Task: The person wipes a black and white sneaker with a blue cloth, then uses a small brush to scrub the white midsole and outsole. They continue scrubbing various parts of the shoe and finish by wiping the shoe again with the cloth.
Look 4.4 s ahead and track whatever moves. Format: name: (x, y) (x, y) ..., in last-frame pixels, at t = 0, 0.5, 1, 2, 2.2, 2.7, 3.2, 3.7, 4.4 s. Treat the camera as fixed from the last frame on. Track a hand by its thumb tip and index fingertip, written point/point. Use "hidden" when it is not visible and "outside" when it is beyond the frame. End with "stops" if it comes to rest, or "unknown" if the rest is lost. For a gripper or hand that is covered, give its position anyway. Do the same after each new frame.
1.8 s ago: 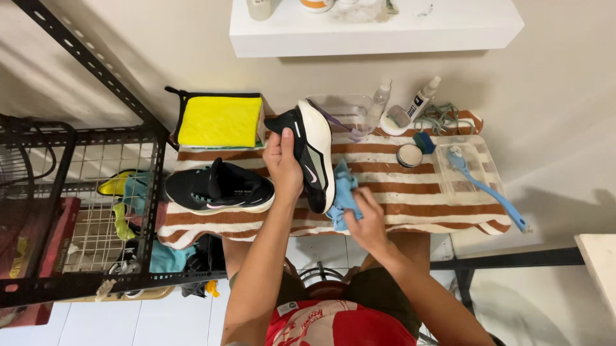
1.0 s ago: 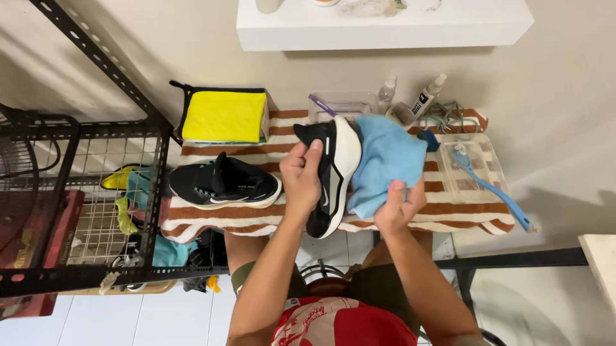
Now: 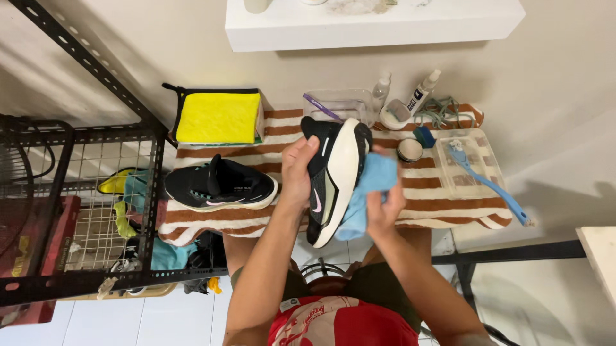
black and white sneaker: (336, 178) (329, 174) (326, 162) (358, 205) (341, 173) (349, 178) (305, 174) (315, 167) (315, 151)
light blue cloth: (371, 190) (352, 185) (362, 184) (397, 137) (374, 173) (375, 143) (292, 107) (275, 133) (275, 133)
small blue and green scrub sponge: (424, 136) (424, 136) (424, 136) (424, 136) (424, 136) (424, 136) (424, 136) (423, 137) (445, 114)
left hand: (319, 141)/(326, 151) (315, 139)/(324, 148) (298, 122)/(307, 130) (354, 195)/(345, 214) (332, 176)/(322, 201) (345, 197)/(326, 212) (297, 208)/(299, 227) (304, 180)/(307, 203) (309, 162)/(304, 187)
right hand: (370, 183)/(369, 175) (360, 194)/(353, 187) (375, 188)/(380, 169) (403, 138)/(404, 126) (375, 180)/(374, 178) (368, 126)/(365, 126) (284, 151)/(286, 120) (423, 130)/(424, 133) (445, 128)/(456, 114)

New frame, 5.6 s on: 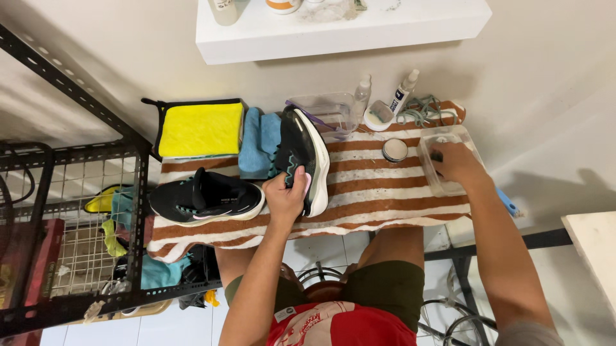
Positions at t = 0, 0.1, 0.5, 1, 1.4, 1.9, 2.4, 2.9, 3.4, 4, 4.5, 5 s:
small blue and green scrub sponge: (436, 156) (438, 156) (439, 159) (440, 164) (443, 166) (442, 163) (477, 130) (459, 142) (447, 150) (399, 143) (389, 153) (397, 151)
right hand: (429, 166)/(429, 156) (432, 169)/(431, 158) (434, 171)/(434, 160) (432, 178)/(428, 169) (435, 177)/(429, 168) (444, 169)/(434, 158) (475, 141)/(472, 132) (460, 152)/(453, 133) (447, 153)/(438, 151) (400, 150)/(397, 138) (395, 161)/(392, 156) (402, 157)/(398, 156)

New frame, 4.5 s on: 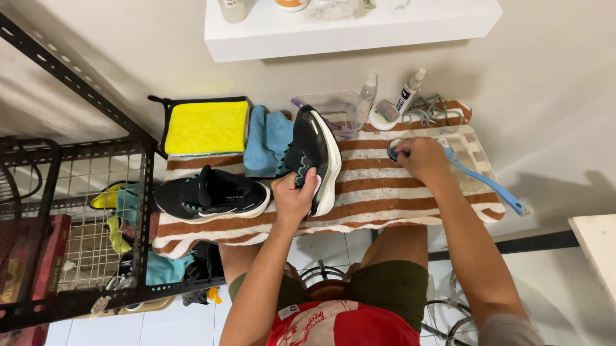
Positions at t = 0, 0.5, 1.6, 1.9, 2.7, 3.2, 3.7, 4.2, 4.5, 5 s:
black and white sneaker: (314, 159) (315, 158) (312, 159) (314, 160) (315, 161) (315, 160) (314, 161) (320, 160) (320, 160) (329, 168)
small blue and green scrub sponge: (396, 153) (403, 150) (397, 152) (396, 154) (401, 149) (405, 147) (398, 149) (400, 143) (398, 148) (340, 176)
left hand: (311, 174)/(303, 199) (311, 174)/(302, 199) (309, 175)/(302, 199) (311, 176)/(303, 200) (313, 177)/(305, 200) (313, 177)/(303, 200) (312, 177)/(304, 201) (318, 178)/(307, 199) (317, 177)/(310, 201) (322, 166)/(315, 190)
right hand: (401, 161)/(397, 156) (408, 157)/(404, 156) (403, 155)/(396, 151) (403, 159)/(398, 156) (408, 152)/(402, 148) (411, 157)/(410, 153) (403, 157)/(404, 153) (407, 154)/(406, 146) (405, 157)/(403, 146) (349, 190)/(341, 184)

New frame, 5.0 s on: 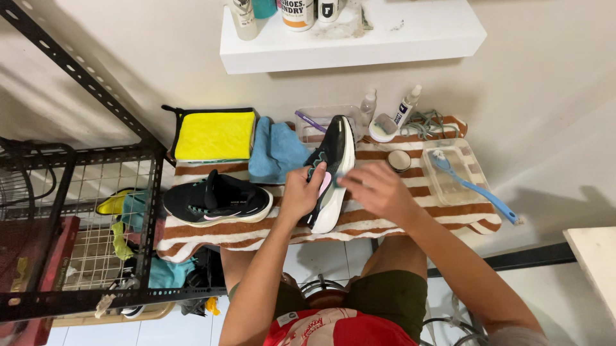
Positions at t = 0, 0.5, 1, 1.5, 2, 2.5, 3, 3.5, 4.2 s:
black and white sneaker: (330, 174) (329, 188) (330, 180) (330, 178) (328, 181) (326, 185) (329, 188) stops
small blue and green scrub sponge: (341, 181) (341, 175) (335, 194) (337, 200) (337, 190) (337, 188) (354, 181) (364, 173) (373, 149)
left hand: (324, 172)/(316, 195) (326, 172)/(326, 192) (327, 166)/(326, 186) (328, 166)/(326, 187) (328, 171)/(323, 190) (328, 175)/(319, 195) (332, 186)/(317, 200) (331, 187)/(315, 201) (327, 192)/(309, 203)
right hand: (349, 194)/(341, 188) (347, 179)/(347, 180) (339, 197)/(339, 197) (341, 206)/(340, 204) (340, 194)/(340, 194) (340, 196)/(339, 196) (357, 189)/(354, 190) (366, 175)/(361, 177) (381, 147)/(364, 150)

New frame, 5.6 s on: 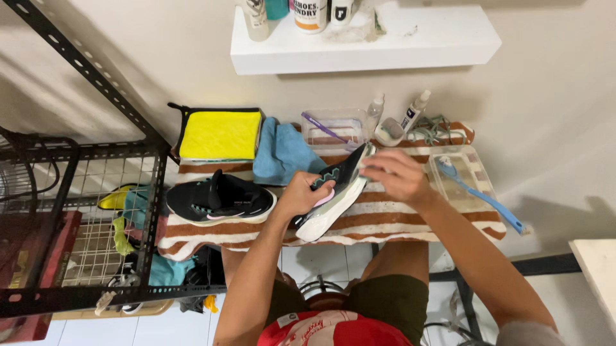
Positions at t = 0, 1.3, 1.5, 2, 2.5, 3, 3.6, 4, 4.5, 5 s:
black and white sneaker: (332, 191) (330, 188) (329, 188) (330, 190) (330, 189) (330, 191) (328, 191) (330, 187) (324, 185) (305, 189)
small blue and green scrub sponge: (363, 171) (344, 187) (339, 191) (351, 182) (355, 180) (360, 162) (351, 177) (332, 200) (324, 230) (330, 191)
left hand: (332, 190)/(315, 203) (334, 182)/(318, 198) (334, 181)/(319, 199) (332, 183)/(316, 199) (330, 183)/(315, 198) (332, 187)/(316, 200) (330, 185)/(313, 199) (329, 178)/(321, 198) (325, 210)/(310, 213) (317, 222)/(307, 206)
right hand: (368, 176)/(365, 179) (348, 191)/(344, 191) (341, 198)/(339, 200) (353, 187)/(352, 190) (356, 189)/(355, 191) (371, 162)/(359, 169) (360, 179)/(351, 182) (332, 204)/(334, 208) (326, 240)/(328, 238) (336, 204)/(331, 191)

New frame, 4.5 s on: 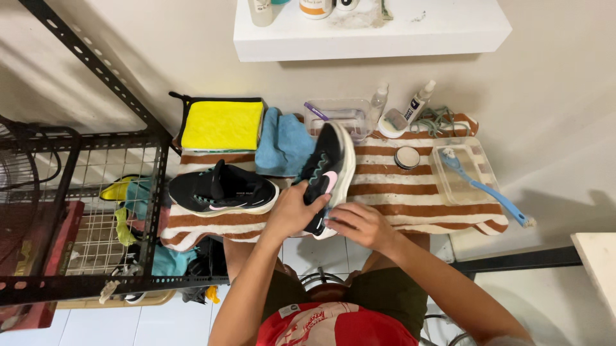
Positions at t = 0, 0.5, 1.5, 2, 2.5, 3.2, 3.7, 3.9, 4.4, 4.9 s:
black and white sneaker: (328, 177) (309, 181) (305, 196) (322, 188) (332, 189) (339, 183) (339, 172) (339, 169) stops
small blue and green scrub sponge: (328, 221) (334, 183) (321, 191) (342, 172) (358, 169) (355, 171) (347, 195) (341, 212) (337, 227) (353, 214)
left hand: (330, 201)/(314, 205) (321, 213)/(311, 197) (293, 211)/(292, 221) (307, 206)/(302, 218) (322, 204)/(311, 216) (328, 195)/(315, 210) (339, 181)/(337, 185) (338, 180)/(337, 182) (333, 178)/(334, 177) (325, 177)/(328, 183)
right hand: (330, 231)/(332, 229) (340, 196)/(335, 183) (330, 198)/(324, 198) (353, 180)/(343, 178) (369, 183)/(359, 177) (364, 173)/(355, 175) (354, 200)/(347, 199) (348, 222)/(342, 224) (340, 238)/(337, 240) (353, 227)/(350, 227)

